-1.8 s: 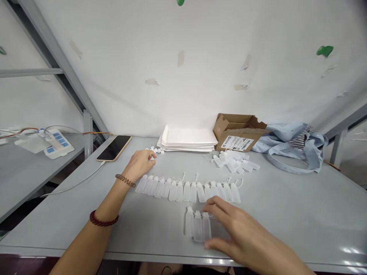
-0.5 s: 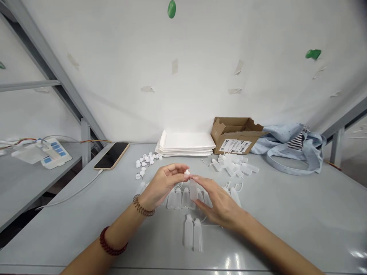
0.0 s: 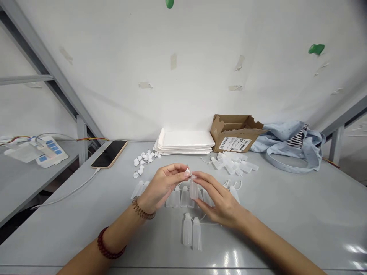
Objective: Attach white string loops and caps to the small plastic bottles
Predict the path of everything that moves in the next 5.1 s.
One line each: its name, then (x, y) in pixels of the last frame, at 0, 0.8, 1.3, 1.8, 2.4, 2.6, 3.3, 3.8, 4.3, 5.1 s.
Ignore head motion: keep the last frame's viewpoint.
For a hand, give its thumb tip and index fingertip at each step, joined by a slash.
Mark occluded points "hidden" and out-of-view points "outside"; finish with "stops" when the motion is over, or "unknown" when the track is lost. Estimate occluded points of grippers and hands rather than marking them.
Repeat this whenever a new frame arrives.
white needle-tip bottle cap: (188, 172) (187, 171) (190, 174) (191, 176) (192, 176) (194, 177) (194, 180) stops
left hand: (189, 173)/(190, 170) (188, 171)/(188, 167) (190, 172)/(190, 169) (190, 173)/(191, 171) (192, 174)/(195, 173) (194, 176)/(193, 175) (193, 177)/(195, 176) (193, 182)/(191, 170) (194, 176)/(191, 186) (192, 176)/(184, 192)
right hand: (199, 197)/(192, 181) (201, 196)/(194, 178) (201, 197)/(191, 183) (202, 198)/(190, 188) (202, 198)/(189, 198) (201, 200)/(189, 200) (202, 207)/(191, 206) (196, 205)/(200, 208) (201, 193)/(206, 201) (204, 191)/(205, 197)

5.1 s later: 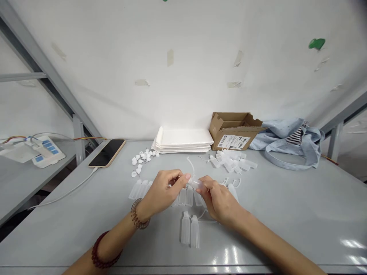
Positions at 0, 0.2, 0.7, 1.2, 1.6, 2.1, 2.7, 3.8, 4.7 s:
small translucent plastic bottle: (198, 186) (198, 186) (199, 185) (197, 187) (198, 186) (223, 156) (235, 154) hidden hidden
white needle-tip bottle cap: (189, 180) (190, 182) (189, 182) (191, 183) (193, 183) (218, 155) (229, 153) hidden hidden
left hand: (190, 175)/(181, 191) (192, 178)/(184, 191) (191, 183)/(193, 185) (193, 180)/(183, 196) (194, 181)/(189, 191) (173, 159)/(173, 161) (152, 149)/(153, 150) (135, 175)/(132, 176) (133, 179)/(133, 179)
right hand: (202, 189)/(203, 195) (204, 187)/(207, 194) (202, 176)/(209, 182) (202, 189)/(207, 194) (203, 182)/(210, 189) (223, 159)/(228, 163) (231, 153)/(233, 155) (225, 186)/(233, 191) (199, 254)/(196, 228)

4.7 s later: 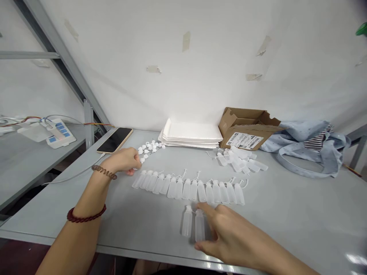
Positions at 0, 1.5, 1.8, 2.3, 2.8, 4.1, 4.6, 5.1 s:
small translucent plastic bottle: (200, 226) (208, 182) (211, 182) (211, 186) (212, 187) (214, 185) (210, 190) (219, 202)
white needle-tip bottle cap: (136, 169) (202, 173) (202, 177) (201, 181) (202, 181) (204, 179) (202, 187) (205, 197)
left hand: (138, 168)/(138, 168) (203, 174)/(204, 169) (203, 178)/(205, 175) (204, 184)/(207, 168) (205, 184)/(209, 177) (201, 176)/(195, 199) (204, 184)/(192, 201) (205, 201)/(203, 211)
right hand: (199, 248)/(197, 223) (205, 185)/(204, 173) (210, 186)/(208, 175) (212, 183)/(212, 177) (214, 183)/(214, 177) (211, 190)/(213, 188) (210, 195)/(212, 199) (214, 197)/(218, 193)

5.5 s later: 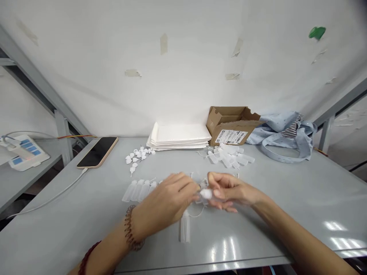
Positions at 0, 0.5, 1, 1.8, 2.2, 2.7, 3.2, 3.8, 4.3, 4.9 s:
small translucent plastic bottle: (216, 197) (239, 149) hidden hidden hidden hidden hidden hidden hidden hidden
small translucent plastic bottle: (185, 228) (185, 228) (185, 228) (186, 233) (187, 240) (189, 241) (199, 221) (202, 192) (200, 187) (200, 194)
white needle-tip bottle cap: hidden hidden (134, 165) (133, 169) (145, 167) (163, 171) (179, 184) (187, 195) (189, 191) (189, 187)
left hand: (196, 197)/(195, 199) (163, 161)/(164, 160) (132, 167)/(130, 167) (130, 170)/(130, 174) (144, 167)/(144, 171) (164, 172)/(163, 174) (181, 188)/(178, 187) (194, 204)/(184, 191) (194, 199)/(187, 192) (190, 190)/(193, 193)
right hand: (212, 193)/(219, 189) (236, 147)/(239, 145) (225, 156)/(224, 158) (179, 257)/(181, 230) (181, 267)/(175, 233) (182, 271)/(182, 241) (198, 248)/(190, 219) (210, 178)/(198, 189) (207, 173)/(197, 182) (200, 181)/(197, 190)

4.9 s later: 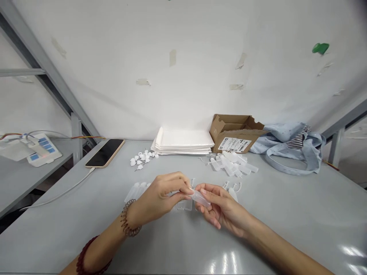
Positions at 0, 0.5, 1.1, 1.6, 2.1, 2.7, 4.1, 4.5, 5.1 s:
small translucent plastic bottle: (201, 199) (200, 201) (201, 204) (201, 202) (200, 203) (199, 204) (207, 203) (203, 195) (227, 162)
white needle-tip bottle cap: (190, 192) (190, 189) (190, 194) (191, 193) (189, 193) (190, 197) (195, 198) (191, 190) (220, 154)
left hand: (191, 195)/(193, 199) (196, 191)/(196, 188) (196, 201)/(197, 185) (193, 195)/(195, 192) (192, 197)/(192, 195) (194, 194)/(191, 200) (196, 201)/(196, 204) (193, 191)/(189, 199) (174, 166)/(174, 163)
right hand: (201, 187)/(197, 195) (203, 189)/(197, 193) (203, 192)/(196, 194) (202, 190)/(198, 192) (199, 193)/(198, 193) (199, 194)/(208, 199) (204, 188)/(209, 196) (201, 202)/(195, 192) (222, 160)/(222, 163)

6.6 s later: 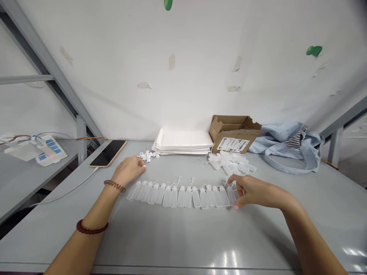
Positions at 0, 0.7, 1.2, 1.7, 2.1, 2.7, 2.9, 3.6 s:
small translucent plastic bottle: (239, 197) (238, 190) (206, 184) (200, 188) (200, 192) (202, 199) (202, 195) (202, 201)
white needle-tip bottle cap: (143, 165) (145, 163) (190, 185) (193, 185) (193, 190) (194, 194) (195, 190) (193, 196)
left hand: (144, 168)/(143, 168) (145, 166)/(143, 167) (193, 188)/(187, 186) (196, 187)/(195, 186) (196, 193)/(195, 193) (196, 201)/(200, 191) (197, 190)/(196, 190) (196, 197)/(195, 201)
right hand: (235, 207)/(228, 185) (238, 197)/(230, 179) (207, 194)/(202, 172) (205, 194)/(194, 179) (204, 195)/(192, 186) (202, 197)/(198, 190) (203, 194)/(199, 188) (199, 199)/(196, 191)

